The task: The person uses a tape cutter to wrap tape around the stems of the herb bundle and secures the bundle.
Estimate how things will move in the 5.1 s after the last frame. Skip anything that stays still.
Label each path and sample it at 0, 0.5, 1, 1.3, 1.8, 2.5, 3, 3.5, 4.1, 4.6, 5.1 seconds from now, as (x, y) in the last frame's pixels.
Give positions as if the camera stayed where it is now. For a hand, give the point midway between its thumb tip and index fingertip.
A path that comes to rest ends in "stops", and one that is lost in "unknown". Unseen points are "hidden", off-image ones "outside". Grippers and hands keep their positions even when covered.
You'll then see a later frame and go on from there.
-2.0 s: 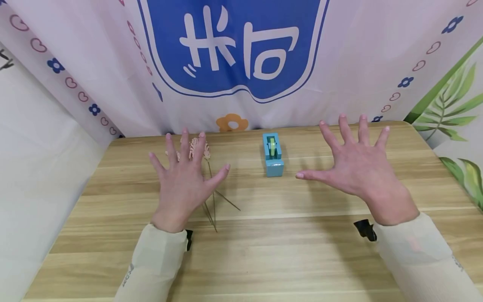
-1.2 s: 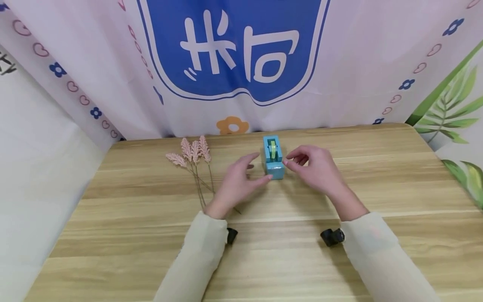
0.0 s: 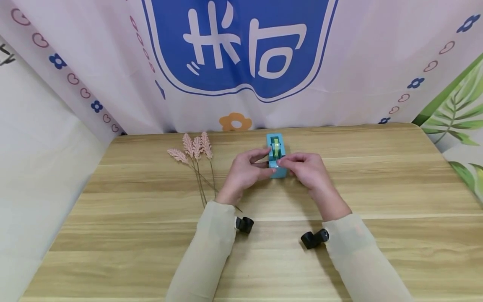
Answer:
strip of clear tape: hidden hidden hidden hidden hidden (279, 167) (279, 170) (282, 179) (284, 190) (284, 192) (285, 196)
right hand: (272, 161) (273, 161) (272, 160) (272, 160) (269, 157) (273, 166) (273, 173) (275, 181) (277, 190) (277, 193) (278, 197)

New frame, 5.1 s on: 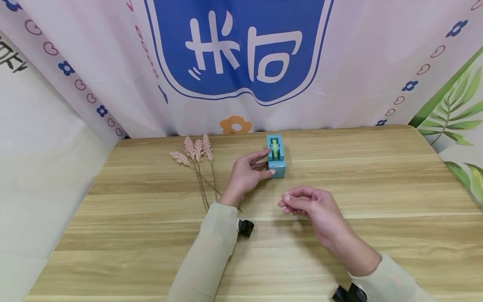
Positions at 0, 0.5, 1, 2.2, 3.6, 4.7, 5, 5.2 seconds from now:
pink herb bundle: (199, 167) (199, 167) (199, 167) (201, 168) (215, 158) (216, 152) (216, 153) (217, 159)
strip of clear tape: (283, 195) (284, 198) (283, 202) (283, 201) (284, 198) (287, 195) (288, 186) (289, 178)
right hand: (276, 196) (277, 200) (276, 203) (277, 203) (278, 201) (280, 197) (282, 187) (282, 179)

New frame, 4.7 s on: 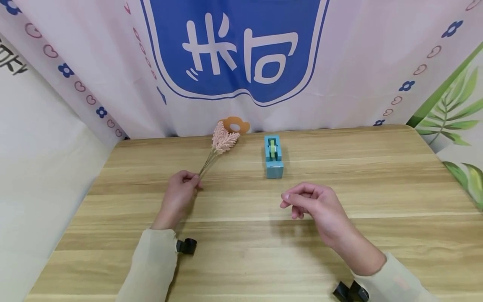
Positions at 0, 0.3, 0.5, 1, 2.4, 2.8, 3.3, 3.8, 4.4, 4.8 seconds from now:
pink herb bundle: (214, 153) (214, 154) (215, 160) (197, 182) (342, 185) (341, 190) (333, 177) (325, 173) (326, 179) (328, 183)
strip of clear tape: (283, 195) (284, 186) (285, 178) (293, 166) (287, 168) (286, 169) (283, 179) (277, 188) (277, 194) (276, 195)
left hand: (193, 177) (186, 178) (179, 180) (153, 195) (269, 190) (276, 193) (272, 184) (267, 185) (265, 191) (265, 191)
right hand: (277, 197) (278, 187) (278, 179) (287, 165) (281, 167) (281, 167) (278, 177) (270, 189) (272, 195) (272, 196)

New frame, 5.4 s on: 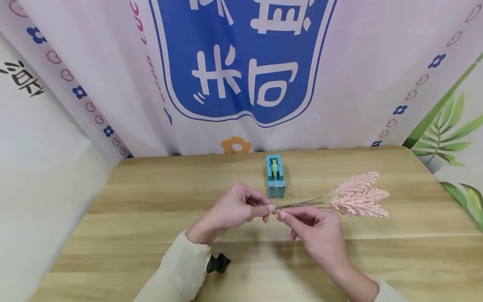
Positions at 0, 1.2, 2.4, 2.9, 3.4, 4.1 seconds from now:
pink herb bundle: (329, 200) (323, 190) (319, 184) (320, 183) (272, 171) (277, 177)
strip of clear tape: (278, 214) (277, 207) (275, 203) (278, 200) (283, 200) (290, 205)
left hand: (267, 210) (263, 202) (261, 199) (261, 198) (221, 191) (224, 197)
right hand: (272, 212) (277, 207) (268, 204) (271, 202) (277, 201) (286, 211)

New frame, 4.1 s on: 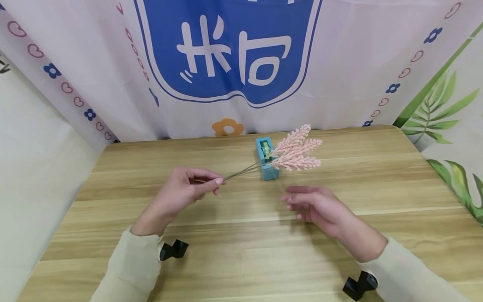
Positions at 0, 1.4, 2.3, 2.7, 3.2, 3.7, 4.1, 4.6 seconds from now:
pink herb bundle: (269, 161) (267, 169) (268, 170) (269, 171) (270, 172) (271, 172) (266, 174) (264, 176)
strip of clear tape: (282, 188) (296, 207) (293, 199) (296, 208) (293, 198) (293, 201) (295, 201) (293, 197)
left hand: (216, 182) (214, 189) (214, 189) (215, 191) (215, 192) (216, 192) (213, 193) (210, 195)
right hand: (278, 194) (288, 200) (283, 194) (293, 195) (285, 196) (287, 192) (286, 198) (286, 198)

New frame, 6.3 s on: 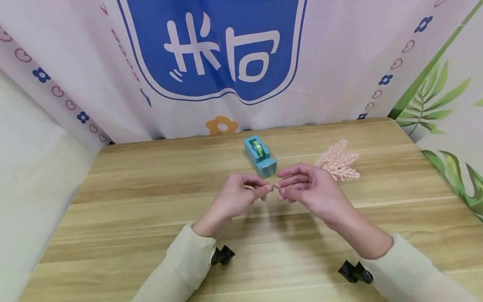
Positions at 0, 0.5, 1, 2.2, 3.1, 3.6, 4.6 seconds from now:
pink herb bundle: (317, 169) (312, 170) (312, 170) (323, 192) (325, 190) (330, 187) (319, 187)
strip of clear tape: (277, 186) (275, 185) (273, 189) (278, 199) (279, 197) (275, 195) (283, 196)
left hand: (265, 189) (264, 187) (262, 188) (267, 202) (269, 199) (266, 198) (267, 202)
right hand: (274, 184) (274, 191) (269, 191) (273, 196) (272, 195) (271, 195) (291, 198)

